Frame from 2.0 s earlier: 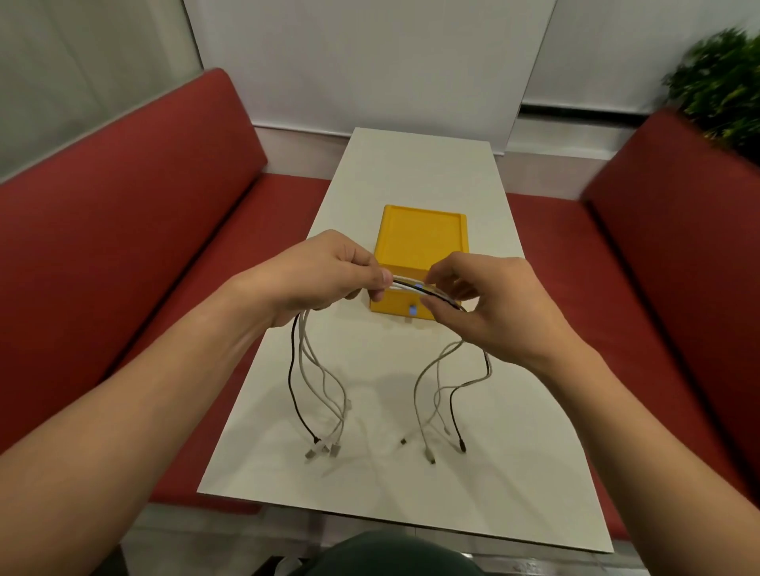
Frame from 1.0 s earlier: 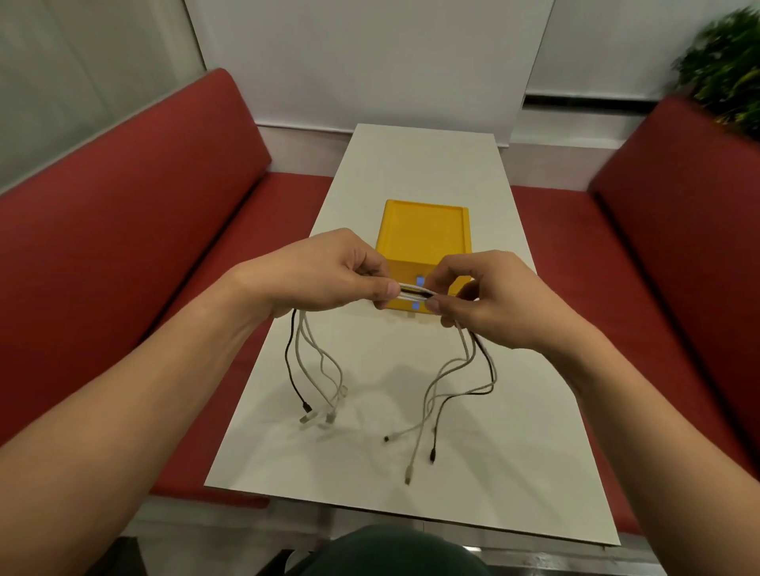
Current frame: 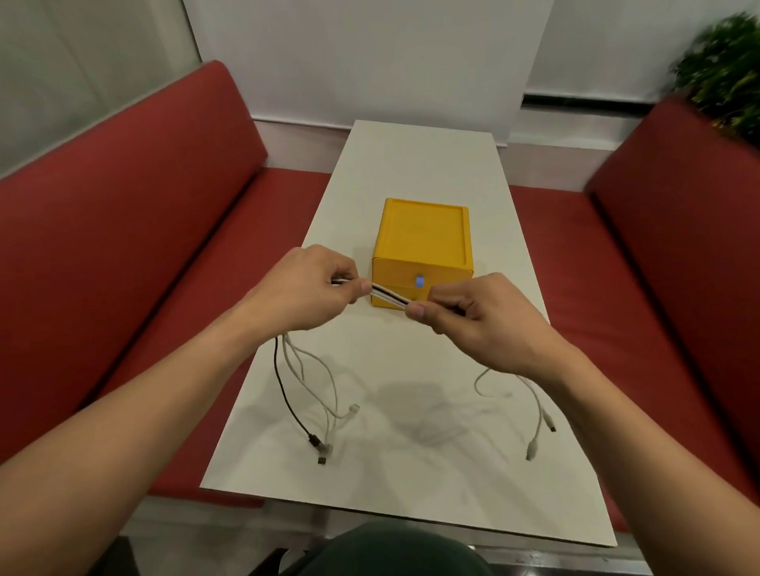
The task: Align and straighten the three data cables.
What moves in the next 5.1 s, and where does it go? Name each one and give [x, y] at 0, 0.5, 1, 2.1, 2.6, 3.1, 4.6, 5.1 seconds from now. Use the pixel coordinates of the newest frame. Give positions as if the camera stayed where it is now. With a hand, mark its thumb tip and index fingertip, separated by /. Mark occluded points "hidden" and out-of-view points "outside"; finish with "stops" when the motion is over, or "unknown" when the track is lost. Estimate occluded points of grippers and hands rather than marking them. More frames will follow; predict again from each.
bunch of black and white data cables: [388, 296] [390, 290] [404, 304] [417, 293] [415, 310] [376, 267] [424, 314] [413, 307]
left hand: [372, 278]/[356, 300] [366, 278]/[349, 299] [400, 296]/[395, 314] [403, 288]/[390, 312] [400, 298]/[383, 319] [361, 256]/[344, 282] [418, 305]/[395, 328] [404, 296]/[384, 321]
right hand: [409, 303]/[448, 329] [421, 293]/[446, 322] [412, 301]/[439, 322] [435, 294]/[436, 297] [435, 325]/[451, 327] [515, 316]/[551, 340] [441, 328]/[444, 321] [430, 316]/[448, 319]

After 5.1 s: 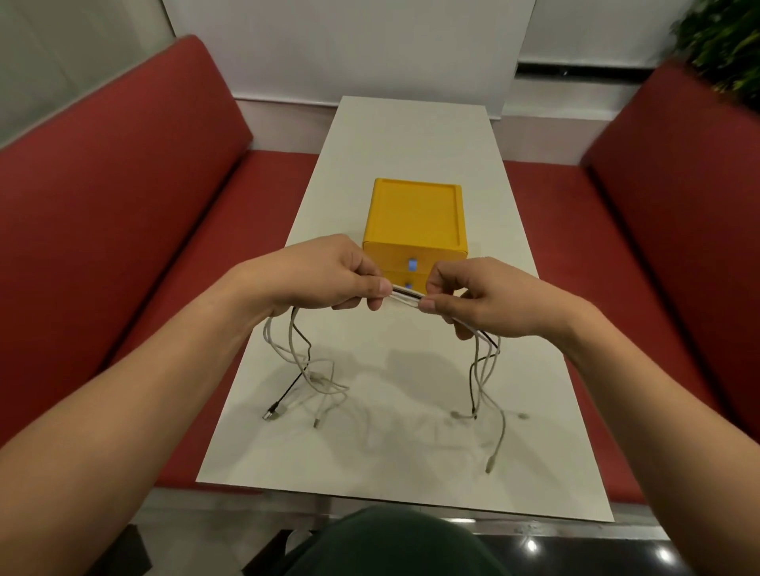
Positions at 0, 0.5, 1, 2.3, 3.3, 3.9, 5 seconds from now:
bunch of black and white data cables: [404, 295] [400, 288] [399, 277] [384, 273] [380, 293] [405, 287] [404, 282]
left hand: [393, 283]/[374, 310] [378, 273]/[360, 301] [376, 266]/[357, 296] [350, 266]/[334, 290] [344, 287]/[323, 311] [400, 281]/[394, 301] [386, 273]/[378, 290]
right hand: [422, 303]/[440, 305] [441, 298]/[458, 303] [450, 280]/[446, 296] [434, 277]/[447, 307] [433, 292]/[437, 304] [411, 284]/[417, 299] [484, 323]/[524, 311]

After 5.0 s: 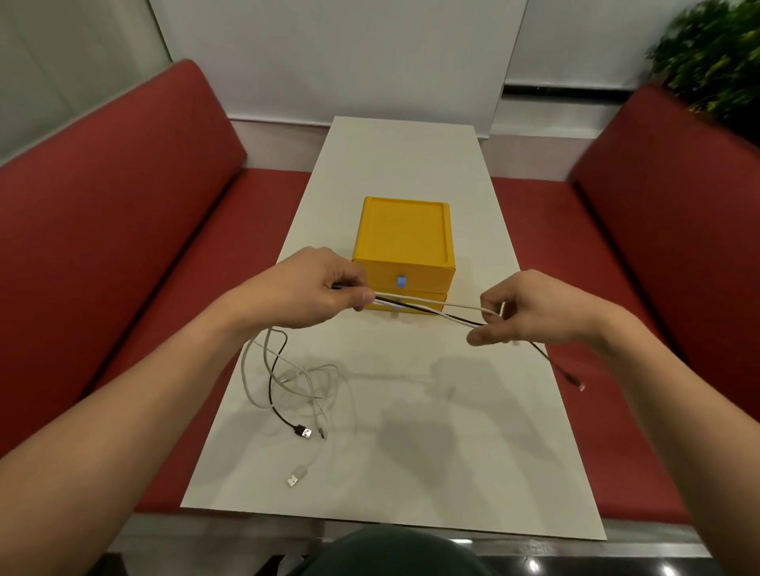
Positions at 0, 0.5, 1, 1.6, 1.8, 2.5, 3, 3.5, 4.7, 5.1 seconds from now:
bunch of black and white data cables: [389, 300] [375, 297] [388, 311] [390, 306] [392, 313] [402, 295] [395, 275] [407, 287] [388, 283] [406, 290]
left hand: [372, 292]/[364, 309] [364, 288]/[352, 308] [376, 303]/[362, 321] [380, 299]/[364, 318] [381, 304]/[367, 322] [390, 283]/[381, 300] [372, 268]/[360, 287] [377, 287]/[361, 310] [362, 280]/[327, 304] [396, 291]/[392, 312]
right hand: [470, 340]/[509, 328] [494, 328]/[520, 354] [388, 330]/[401, 320] [409, 317]/[400, 312] [408, 326]/[401, 322] [421, 314]/[417, 330] [462, 293]/[452, 307] [481, 241]/[507, 281] [469, 243]/[481, 282] [439, 251]/[456, 289]

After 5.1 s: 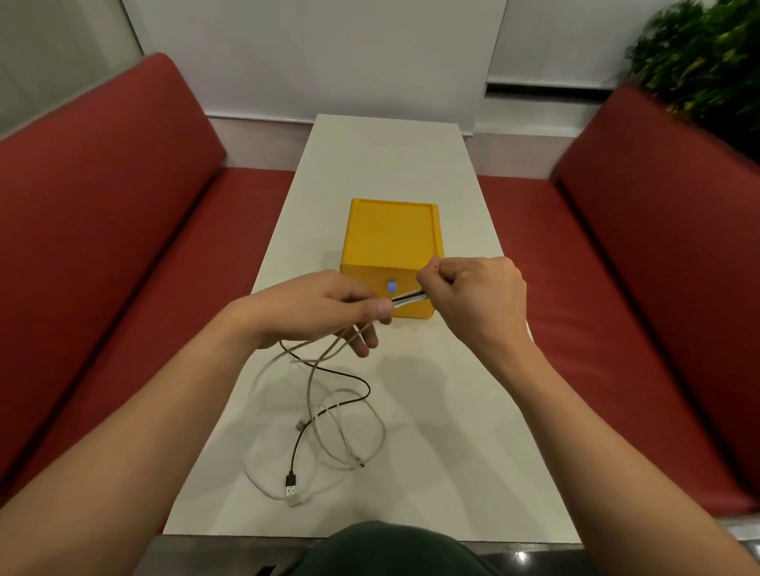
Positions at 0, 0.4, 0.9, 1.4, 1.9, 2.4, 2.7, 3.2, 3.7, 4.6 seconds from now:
bunch of black and white data cables: [400, 300] [401, 289] [390, 294] [391, 286] [392, 294] [393, 302] [396, 308] [393, 292] [381, 290] [380, 297]
left hand: [390, 302]/[386, 324] [385, 284]/[381, 309] [370, 285]/[359, 312] [370, 275]/[370, 298] [376, 283]/[369, 311] [379, 288]/[365, 317] [384, 294]/[370, 317] [374, 280]/[359, 304] [363, 274]/[351, 300] [357, 287]/[316, 311]
right hand: [434, 259]/[452, 299] [425, 259]/[451, 308] [442, 291]/[441, 315] [433, 312]/[435, 301] [428, 306]/[437, 308] [417, 312]/[409, 301] [416, 311]/[412, 323] [437, 296]/[435, 313] [426, 294]/[441, 321] [429, 302]/[459, 325]

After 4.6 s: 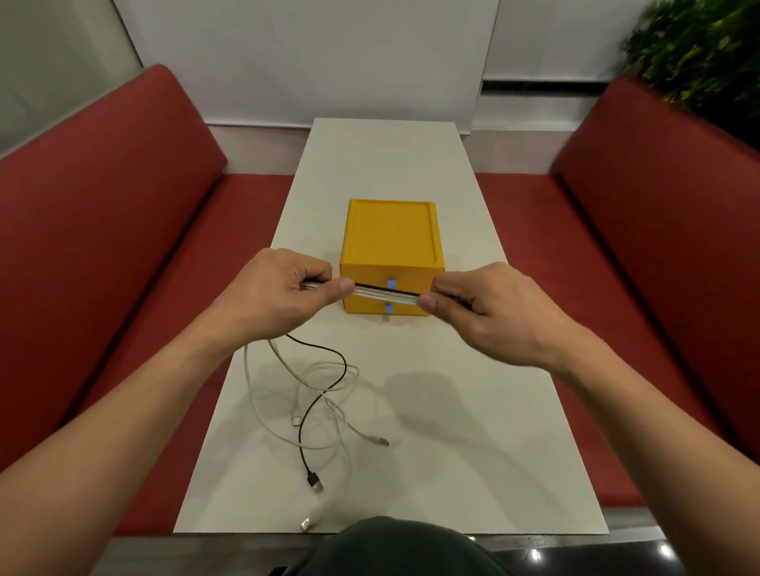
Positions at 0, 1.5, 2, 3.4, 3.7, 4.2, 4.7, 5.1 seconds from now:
bunch of black and white data cables: [375, 292] [371, 296] [409, 284] [393, 286] [392, 283] [351, 326] [382, 288] [383, 276]
left hand: [352, 283]/[313, 307] [355, 288]/[346, 306] [396, 277]/[384, 308] [378, 297]/[363, 318] [379, 294]/[374, 309] [405, 304]/[387, 317] [383, 307]/[377, 324] [360, 283]/[341, 321]
right hand: [423, 295]/[454, 317] [412, 287]/[424, 314] [437, 288]/[434, 306] [498, 263]/[491, 280] [496, 269]/[491, 284] [406, 292]/[402, 312] [441, 263]/[437, 275] [491, 245]/[480, 250]

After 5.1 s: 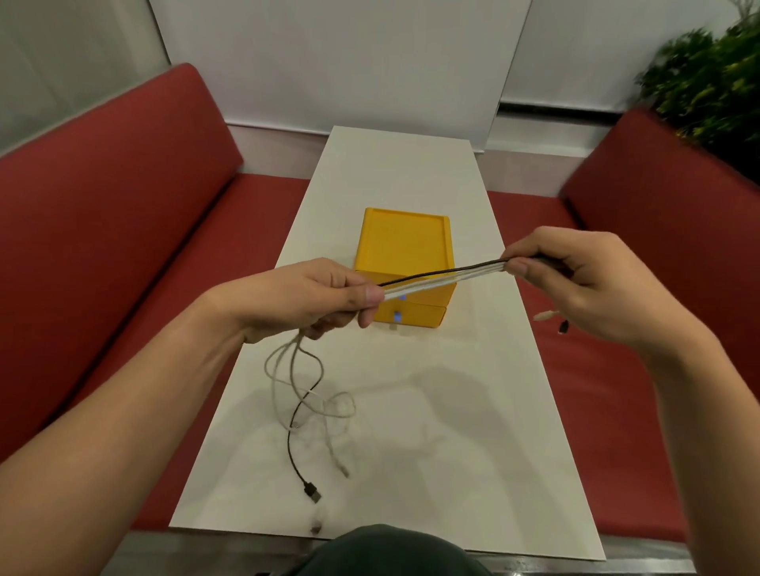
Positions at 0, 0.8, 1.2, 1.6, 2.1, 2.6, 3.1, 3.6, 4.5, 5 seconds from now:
bunch of black and white data cables: [406, 285] [429, 291] [419, 308] [419, 331] [364, 313] [361, 321] [379, 308] [390, 314] [357, 321] [348, 327]
left hand: [384, 290]/[363, 326] [285, 289]/[250, 317] [275, 302]/[247, 329] [322, 308]/[302, 335] [357, 309]/[336, 333] [332, 330]/[324, 355] [320, 337]/[319, 350] [335, 315]/[326, 340] [338, 326]/[334, 353] [318, 333]/[322, 359]
right hand: [513, 264]/[502, 267] [619, 260]/[640, 312] [605, 286]/[619, 327] [534, 337]/[553, 381] [356, 318]/[350, 338] [385, 311]/[390, 331] [425, 295]/[426, 312] [430, 305]/[425, 324] [374, 318]/[378, 331] [373, 312]/[377, 327]

